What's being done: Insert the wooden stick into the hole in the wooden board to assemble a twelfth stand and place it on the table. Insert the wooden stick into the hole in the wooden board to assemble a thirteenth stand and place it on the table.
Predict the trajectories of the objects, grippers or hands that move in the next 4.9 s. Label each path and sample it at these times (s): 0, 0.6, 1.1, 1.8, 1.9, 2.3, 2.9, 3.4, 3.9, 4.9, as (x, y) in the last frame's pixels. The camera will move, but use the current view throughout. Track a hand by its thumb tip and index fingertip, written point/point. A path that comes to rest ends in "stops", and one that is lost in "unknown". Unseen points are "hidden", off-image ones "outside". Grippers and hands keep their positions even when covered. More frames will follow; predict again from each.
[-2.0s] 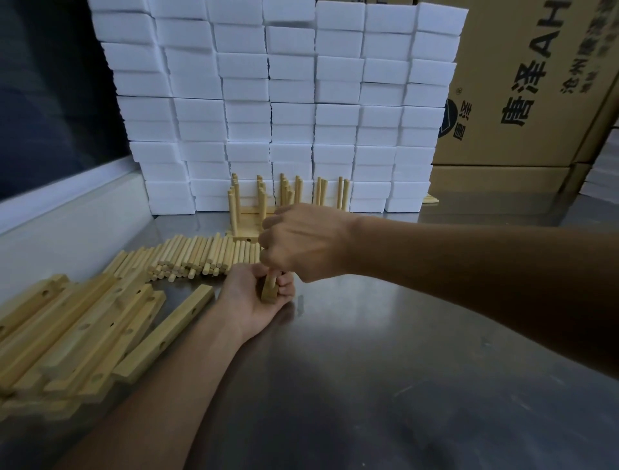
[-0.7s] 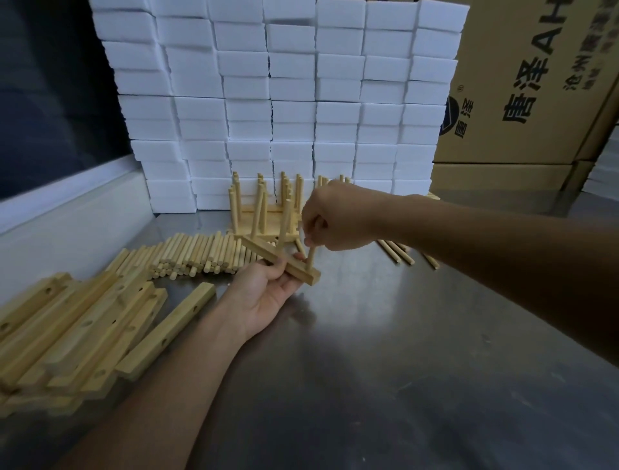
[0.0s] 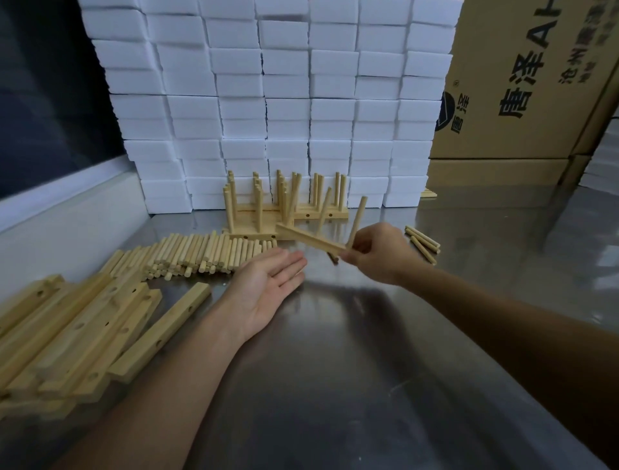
wooden base bar with pegs: (311, 239) (327, 222) (318, 219) (324, 219) stops
wooden dowel stick: (357, 222) (356, 197) (345, 197) stops
wooden bar with holes: (161, 331) (161, 331) (161, 331) (161, 331) (165, 330) (177, 322) (295, 285) (305, 268) (296, 264) (285, 263)
left hand: (289, 254)/(284, 248) (262, 241)/(286, 248) (265, 240)/(289, 248) (278, 240)/(293, 247) (272, 246)/(278, 252) (207, 309)/(190, 280) (298, 282)/(309, 259) (310, 265)/(311, 257) (289, 238)/(299, 260) (281, 252)/(296, 256)
right hand: (339, 252)/(343, 258) (355, 223)/(360, 221) (349, 218)/(349, 215) (328, 244)/(323, 246) (338, 243)/(331, 244) (339, 241)/(333, 244) (344, 238)/(337, 238) (348, 236)/(340, 237) (346, 243)/(347, 236) (364, 250)/(362, 252)

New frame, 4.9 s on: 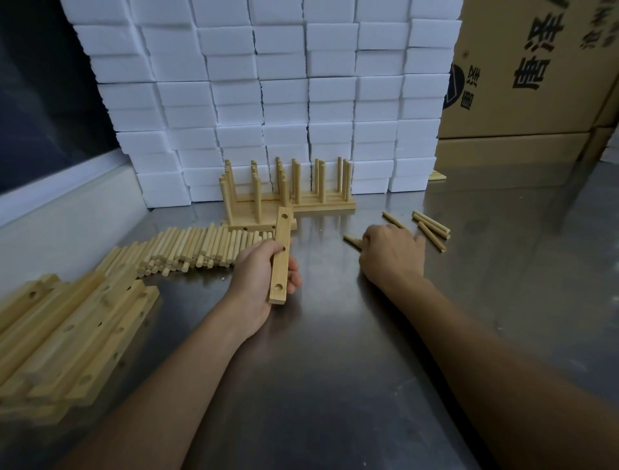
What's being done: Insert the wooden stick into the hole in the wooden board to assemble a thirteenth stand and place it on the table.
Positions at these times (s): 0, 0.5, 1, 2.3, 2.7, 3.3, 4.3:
wooden bar with holes: (281, 255) (281, 254) (285, 252) (306, 245) (299, 243) (293, 268) (278, 261)
wooden dowel stick: (356, 242) (341, 242) (350, 235) (347, 242) (336, 237) (319, 209) (286, 202)
left hand: (279, 244)/(295, 247) (281, 243)/(295, 245) (285, 242)/(297, 245) (304, 257)/(311, 221) (305, 251)/(308, 220) (301, 246)/(319, 255) (281, 245)/(299, 244)
right hand: (368, 238)/(366, 241) (343, 243)/(350, 242) (325, 220)/(337, 237) (330, 230)/(320, 238) (318, 232)/(324, 229) (325, 221)/(325, 217) (357, 250)/(359, 245)

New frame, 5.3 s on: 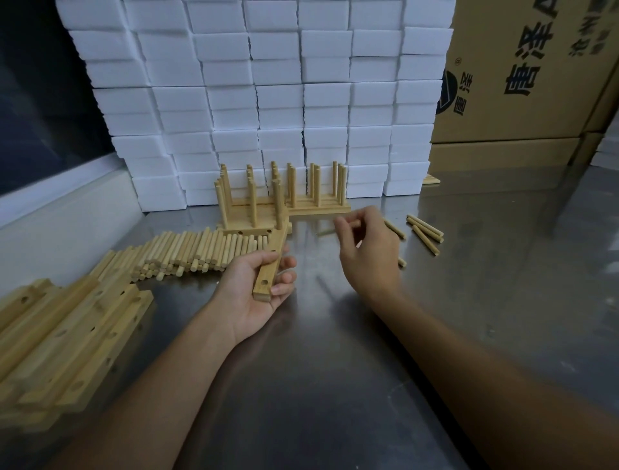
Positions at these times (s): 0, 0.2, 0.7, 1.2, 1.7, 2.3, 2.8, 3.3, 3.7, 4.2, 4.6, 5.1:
wooden dowel stick: (280, 206) (279, 204) (289, 205) (290, 208) hidden hidden (285, 201) (270, 195) (255, 192) (261, 192) (264, 192) (269, 192)
wooden dowel stick: (339, 228) (325, 226) (334, 233) (299, 247) (276, 244) (280, 235) (275, 228) (269, 226) (256, 226) (261, 225) (263, 226) (267, 226)
wooden dowel stick: hidden hidden hidden hidden hidden hidden hidden hidden (274, 242) (292, 237) (301, 237) (315, 238)
left hand: (279, 257)/(293, 249) (281, 257)/(293, 249) (284, 272)/(296, 250) (284, 272)/(295, 253) (285, 275)/(290, 253) (279, 256)/(289, 252) (270, 251)/(287, 250) (270, 250)/(286, 246) (260, 249)/(277, 243) (263, 249)/(281, 242) stops
right hand: (337, 217)/(342, 223) (338, 233)/(336, 220) (312, 225)/(338, 248) (296, 241)/(295, 245) (272, 238)/(284, 233) (271, 240)/(283, 226) (262, 214)/(286, 230) (284, 239)/(293, 249) (275, 244)/(285, 251) (305, 239)/(305, 245) (300, 221)/(326, 259) (310, 233)/(309, 228)

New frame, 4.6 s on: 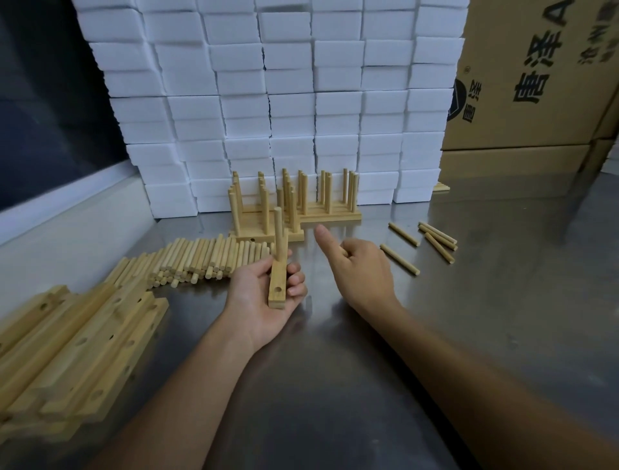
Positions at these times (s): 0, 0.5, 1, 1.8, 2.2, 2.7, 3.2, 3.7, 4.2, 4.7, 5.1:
wooden bar with holes: (279, 276) (280, 276) (279, 276) (280, 279) (278, 280) (282, 281) (289, 262) (316, 242) (333, 226) stops
wooden dowel stick: (280, 200) (286, 200) (281, 200) (291, 202) (282, 203) (288, 203) (255, 222) (286, 213) (309, 203) (304, 200) (305, 198)
wooden dowel stick: (279, 234) (283, 234) (280, 234) (287, 233) (280, 231) (284, 228) (290, 224) (323, 212) (335, 202) (330, 199) (330, 198)
wooden dowel stick: (317, 245) (332, 246) (326, 237) (285, 258) (278, 262) (282, 261) (328, 226) (360, 214) (364, 201) (356, 199) (357, 198)
left hand: (281, 257)/(299, 252) (281, 256)/(300, 251) (282, 259)/(298, 252) (283, 258)/(305, 253) (279, 267)/(305, 259) (279, 265)/(310, 259) (290, 255)/(304, 251) (294, 252)/(300, 251) stops
right hand: (317, 229)/(341, 267) (325, 241)/(324, 236) (330, 239)/(329, 235) (277, 269)/(282, 271) (264, 270)/(286, 279) (269, 269)/(285, 278) (313, 241)/(320, 255) (343, 241)/(347, 240) (355, 224)/(367, 225) (353, 220)/(359, 217) (356, 222)/(356, 222)

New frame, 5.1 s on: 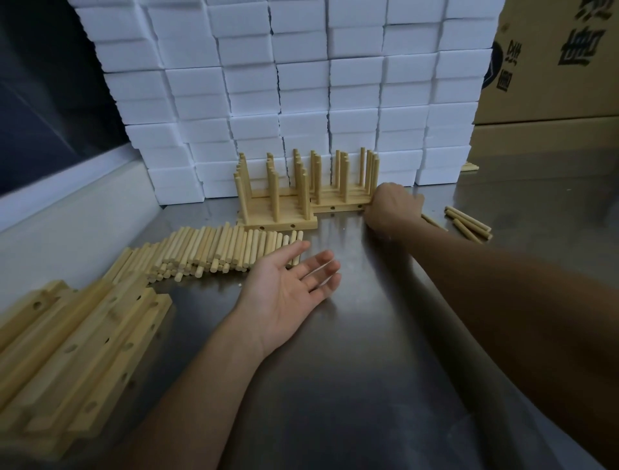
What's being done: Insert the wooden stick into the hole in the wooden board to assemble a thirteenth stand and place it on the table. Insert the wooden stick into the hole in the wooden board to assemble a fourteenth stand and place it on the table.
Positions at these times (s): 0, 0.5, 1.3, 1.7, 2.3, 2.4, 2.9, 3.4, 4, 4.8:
wooden bar with holes: (85, 336) (85, 336) hidden hidden (205, 301) (233, 293) (301, 302) (302, 292) (304, 283) (305, 281)
wooden dowel stick: (432, 255) (432, 255) (432, 255) (432, 255) (432, 255) (432, 255) (432, 255) (432, 255) (427, 251) (421, 246)
left hand: (310, 242)/(319, 241) (313, 246)/(320, 243) (191, 289)/(173, 264) (173, 304)/(158, 278) (253, 244)/(238, 226) (260, 221)/(251, 210) (310, 249)/(318, 247) (311, 249)/(322, 244) (308, 247)/(320, 238) (310, 264)/(318, 245)
right hand: (375, 208)/(375, 207) (352, 234)/(353, 246) (352, 252)/(353, 263) (351, 254)/(352, 266) (350, 254)/(352, 266) (350, 254)/(352, 266) (350, 253)/(352, 265) (348, 255)/(350, 266) (376, 255)/(389, 229) (423, 254)/(421, 254)

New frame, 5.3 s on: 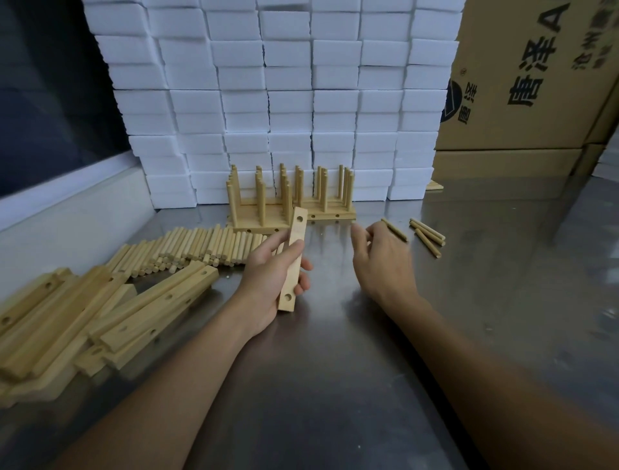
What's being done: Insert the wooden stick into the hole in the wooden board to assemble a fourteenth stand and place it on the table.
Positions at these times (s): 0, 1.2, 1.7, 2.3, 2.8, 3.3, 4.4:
wooden bar with holes: (293, 260) (304, 266) (301, 263) (296, 257) (300, 254) (312, 254) (251, 262)
wooden dowel stick: (369, 237) (349, 235) (340, 237) (330, 239) (328, 242) (339, 239) (233, 202)
left hand: (302, 241)/(303, 226) (318, 255)/(317, 235) (317, 260)/(313, 232) (297, 268)/(306, 230) (300, 268)/(315, 235) (309, 265)/(320, 230) (249, 245)/(263, 237)
right hand: (354, 223)/(360, 240) (331, 227)/(351, 251) (329, 233)/(333, 247) (327, 238)/(343, 257) (329, 244)/(336, 258) (338, 238)/(334, 257) (308, 251)/(315, 267)

